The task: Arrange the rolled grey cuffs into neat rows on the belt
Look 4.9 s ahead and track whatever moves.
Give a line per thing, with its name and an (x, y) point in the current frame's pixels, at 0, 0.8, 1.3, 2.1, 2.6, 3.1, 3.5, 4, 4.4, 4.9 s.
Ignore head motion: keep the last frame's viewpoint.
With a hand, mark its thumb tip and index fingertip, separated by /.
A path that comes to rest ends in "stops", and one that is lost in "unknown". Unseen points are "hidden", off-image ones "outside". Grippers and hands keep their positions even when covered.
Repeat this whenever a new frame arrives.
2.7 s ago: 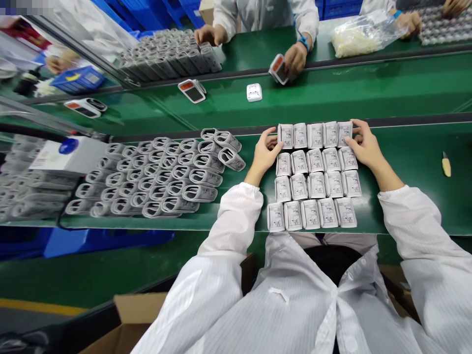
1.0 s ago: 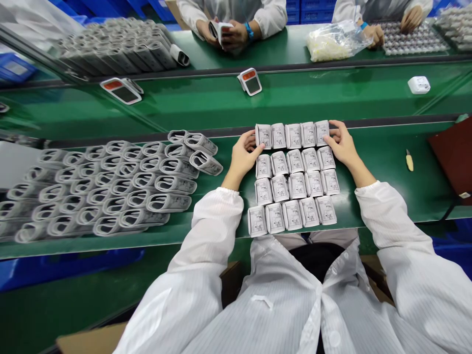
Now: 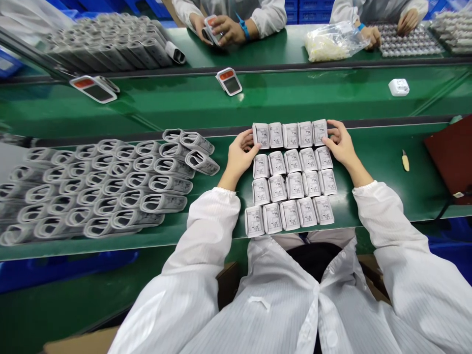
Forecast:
left hand: (262, 146)/(254, 131) (262, 146)/(254, 131) (263, 146)/(254, 131) (253, 149)/(252, 149) (253, 150)/(256, 155) (257, 157)/(256, 155) stops
right hand: (323, 140)/(326, 121) (323, 140)/(324, 123) (323, 140)/(324, 124) (324, 146)/(332, 145) (320, 148)/(328, 149) stops

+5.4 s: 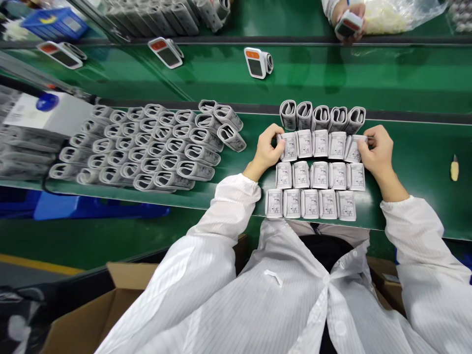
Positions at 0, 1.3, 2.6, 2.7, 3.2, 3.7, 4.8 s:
right hand: (354, 137)/(363, 142) (361, 138)/(364, 142) (361, 139)/(364, 143) (361, 138)/(363, 142) (360, 137)/(364, 143) (360, 138)/(363, 143) (368, 139)/(362, 143)

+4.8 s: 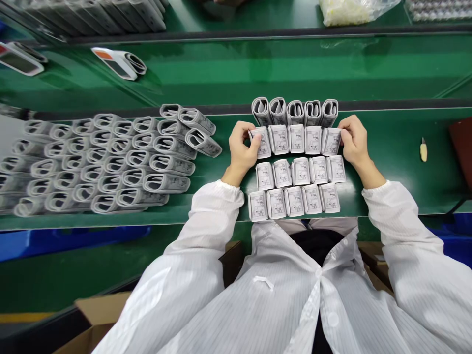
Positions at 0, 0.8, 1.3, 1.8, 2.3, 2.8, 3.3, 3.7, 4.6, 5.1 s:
row of five rolled grey cuffs: (296, 139) (296, 138) (294, 137) (293, 124) stops
row of five rolled grey cuffs: (300, 171) (300, 171) (300, 171) (300, 171) (300, 167) (301, 149) stops
left hand: (259, 135)/(255, 134) (259, 135)/(254, 134) (258, 139)/(253, 134) (258, 136)/(254, 140) (267, 162)/(258, 161) (256, 131)/(264, 138) (248, 131)/(257, 145) (246, 131)/(256, 145) (249, 133)/(256, 146) (248, 135)/(256, 147)
right hand: (342, 130)/(339, 134) (342, 127)/(338, 134) (326, 135)/(333, 131) (333, 132)/(340, 135) (321, 149)/(343, 152) (345, 125)/(352, 142) (342, 125)/(343, 142) (342, 126)/(344, 141) unknown

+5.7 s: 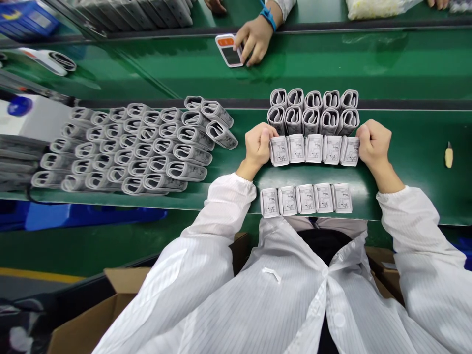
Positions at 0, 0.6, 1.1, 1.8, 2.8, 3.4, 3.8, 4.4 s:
left hand: (265, 130)/(271, 143) (265, 131)/(271, 143) (266, 130)/(272, 143) (266, 130)/(272, 142) (273, 132)/(272, 142) (275, 132)/(273, 142) (275, 133)/(273, 143) (268, 141)/(263, 147)
right hand: (364, 125)/(361, 141) (364, 126)/(361, 141) (364, 125)/(361, 141) (362, 127)/(362, 141) (367, 125)/(361, 143) (368, 124)/(359, 143) (367, 124)/(359, 143) (352, 138)/(357, 145)

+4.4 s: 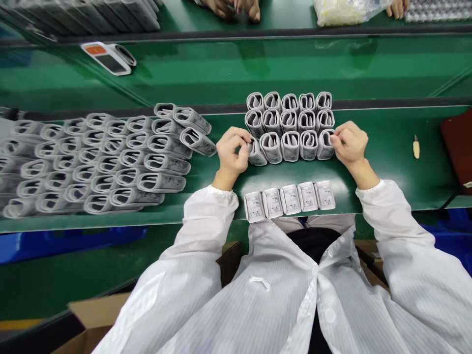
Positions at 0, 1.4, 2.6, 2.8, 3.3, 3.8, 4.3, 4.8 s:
row of five rolled grey cuffs: (291, 200) (296, 172) stops
left hand: (247, 145)/(243, 151) (265, 196)/(255, 164) stops
right hand: (329, 136)/(336, 143) (328, 185)/(336, 156) (327, 186)/(333, 158) stops

